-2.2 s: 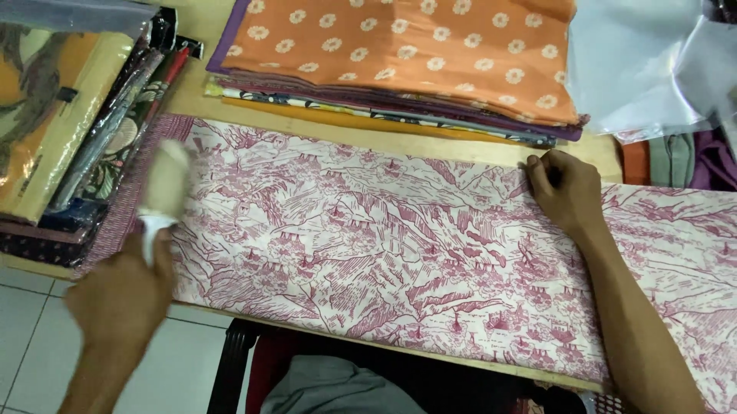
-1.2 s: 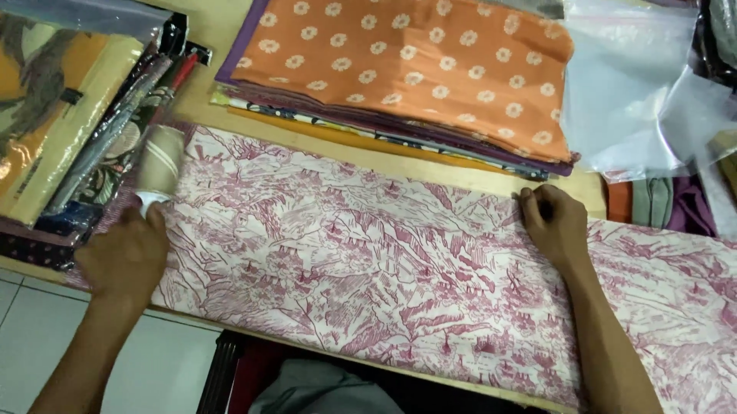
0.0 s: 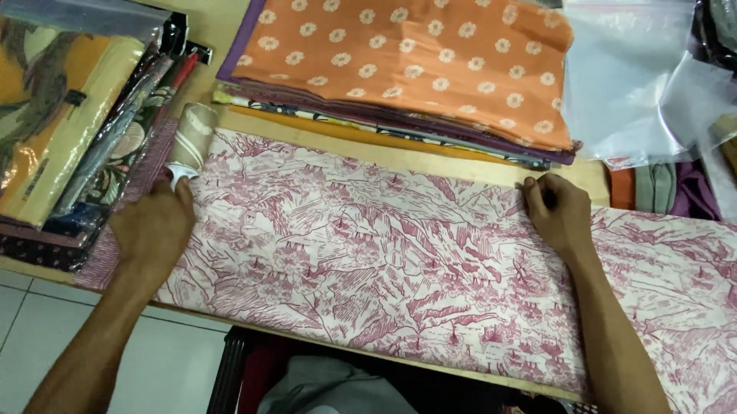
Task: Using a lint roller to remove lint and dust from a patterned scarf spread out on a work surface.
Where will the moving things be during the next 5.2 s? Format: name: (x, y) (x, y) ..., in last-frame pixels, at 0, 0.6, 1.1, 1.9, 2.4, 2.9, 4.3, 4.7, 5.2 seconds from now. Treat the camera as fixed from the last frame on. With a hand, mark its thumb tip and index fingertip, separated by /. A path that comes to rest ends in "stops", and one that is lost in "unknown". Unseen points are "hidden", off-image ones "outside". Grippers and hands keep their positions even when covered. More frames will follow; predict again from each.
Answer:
lint roller with white handle: (189, 149) (423, 244) (365, 193) (213, 139) (321, 177) (347, 204) (312, 227) (181, 186) (309, 252)
left hand: (184, 181)/(168, 207) (401, 274)/(385, 256) (355, 231)/(335, 236) (214, 167)/(191, 182) (313, 215)/(297, 220) (334, 238)/(320, 228) (299, 266)/(283, 263) (176, 221)/(162, 234) (294, 298)/(280, 294)

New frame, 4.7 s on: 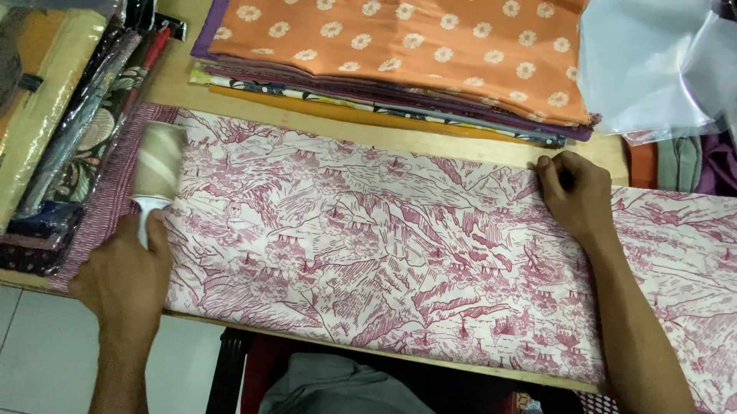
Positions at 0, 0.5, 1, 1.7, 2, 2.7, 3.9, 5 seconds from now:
lint roller with white handle: (155, 177) (300, 245) (242, 240) (270, 281) (265, 290) (88, 267) (126, 278) (317, 311)
left hand: (152, 216)/(139, 231) (285, 297)/(270, 292) (233, 288)/(213, 295) (255, 337)/(240, 322) (247, 338)/(236, 340) (84, 315)/(86, 352) (122, 323)/(110, 356) (302, 359)/(281, 372)

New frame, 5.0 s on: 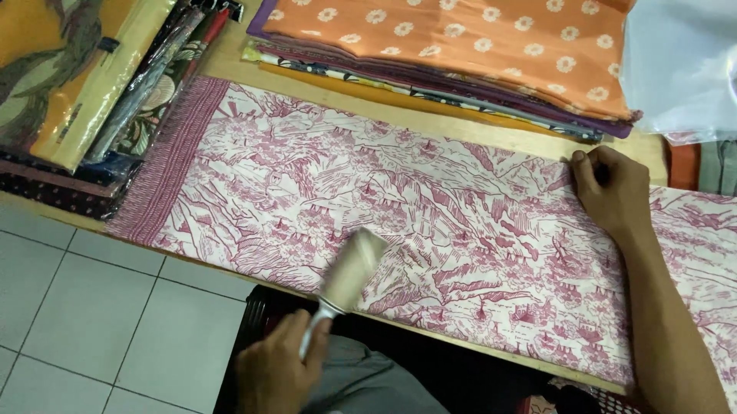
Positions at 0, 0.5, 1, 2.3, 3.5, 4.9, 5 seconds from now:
lint roller with white handle: (343, 284) (156, 228) (307, 229) (301, 241) (398, 282) (546, 318) (588, 329)
left hand: (326, 326)/(306, 337) (150, 268)/(147, 298) (281, 276)/(306, 279) (252, 205)/(251, 156) (351, 265)/(365, 210) (419, 177)/(425, 130) (414, 181)/(426, 134)
right hand: (578, 152)/(590, 183) (578, 153)/(592, 183) (404, 269)/(397, 259) (290, 292)/(308, 288) (382, 339)/(402, 332) (523, 364)/(543, 375) (563, 374)/(580, 382)

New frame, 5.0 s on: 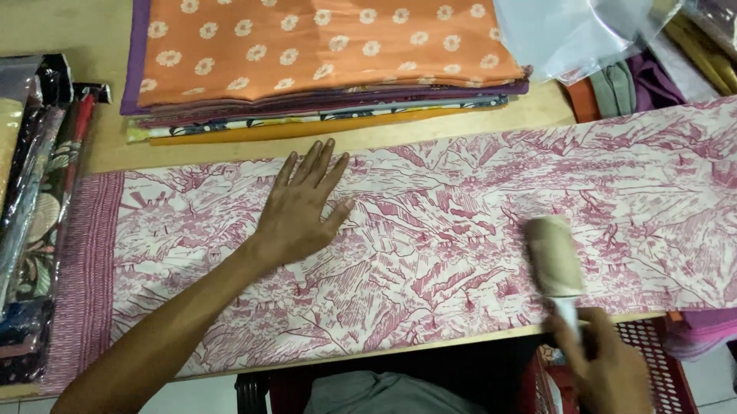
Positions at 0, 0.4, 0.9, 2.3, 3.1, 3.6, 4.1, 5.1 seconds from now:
lint roller with white handle: (557, 274) (442, 221) (441, 188) (498, 182) (400, 236) (560, 174) (435, 229) (586, 169)
left hand: (353, 203)/(346, 152) (332, 188)/(330, 160) (319, 191)/(315, 164) (345, 224)/(348, 175) (341, 223)/(342, 167) (341, 221)/(342, 166) (360, 241)/(357, 178) (359, 243)/(361, 183)
right hand: (553, 324)/(569, 324) (438, 279)/(451, 274) (439, 242)/(456, 232) (495, 236)/(512, 231) (421, 284)/(429, 269) (555, 214)/(569, 210) (455, 282)/(465, 256) (580, 207)/(590, 210)

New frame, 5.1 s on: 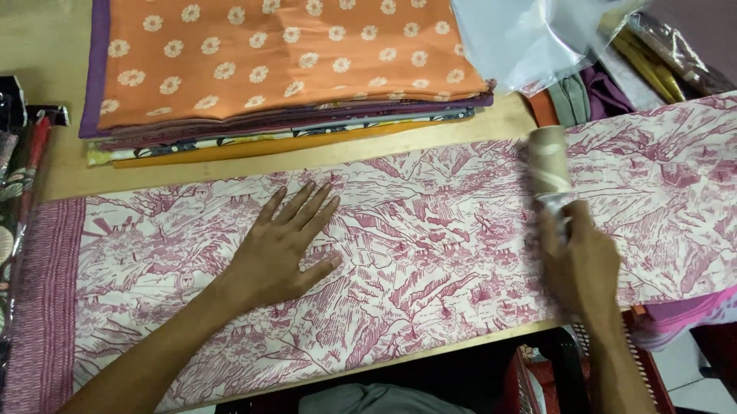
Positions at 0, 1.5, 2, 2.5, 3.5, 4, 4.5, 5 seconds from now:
lint roller with white handle: (552, 176) (457, 261) (528, 241) (467, 308) (607, 276) (497, 331) (598, 292) (474, 348)
left hand: (341, 258)/(339, 198) (353, 281)/(357, 210) (360, 306)/(377, 238) (419, 343)/(433, 250) (422, 348)/(438, 255) stops
right hand: (549, 212)/(558, 215) (472, 321)/(489, 287) (530, 286)/(545, 294) (485, 368)/(485, 351) (599, 321)/(612, 331) (507, 383)/(517, 372) (598, 342)/(608, 346) (496, 402)/(498, 375)

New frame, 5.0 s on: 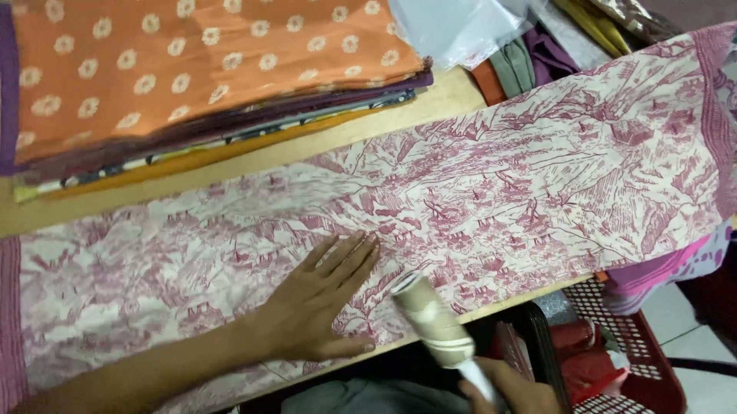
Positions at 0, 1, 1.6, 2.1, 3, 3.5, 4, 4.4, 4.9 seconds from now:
lint roller with white handle: (443, 335) (406, 273) (507, 190) (303, 221) (501, 125) (400, 206) (375, 231) (318, 235) (293, 231)
left hand: (377, 345)/(381, 252) (325, 260)/(313, 205) (268, 252)/(256, 197) (257, 249)/(241, 198) (255, 250)/(231, 189) (65, 260)/(31, 212) (262, 305)/(244, 253) (349, 301)/(306, 282) (297, 295)/(265, 298)
right hand: (467, 387)/(469, 359) (423, 325)/(432, 304) (510, 229)/(527, 239) (318, 259)/(342, 260) (502, 159)/(523, 166) (423, 250)/(425, 248) (402, 288)/(393, 280) (425, 191)/(428, 166) (384, 148)/(384, 106)

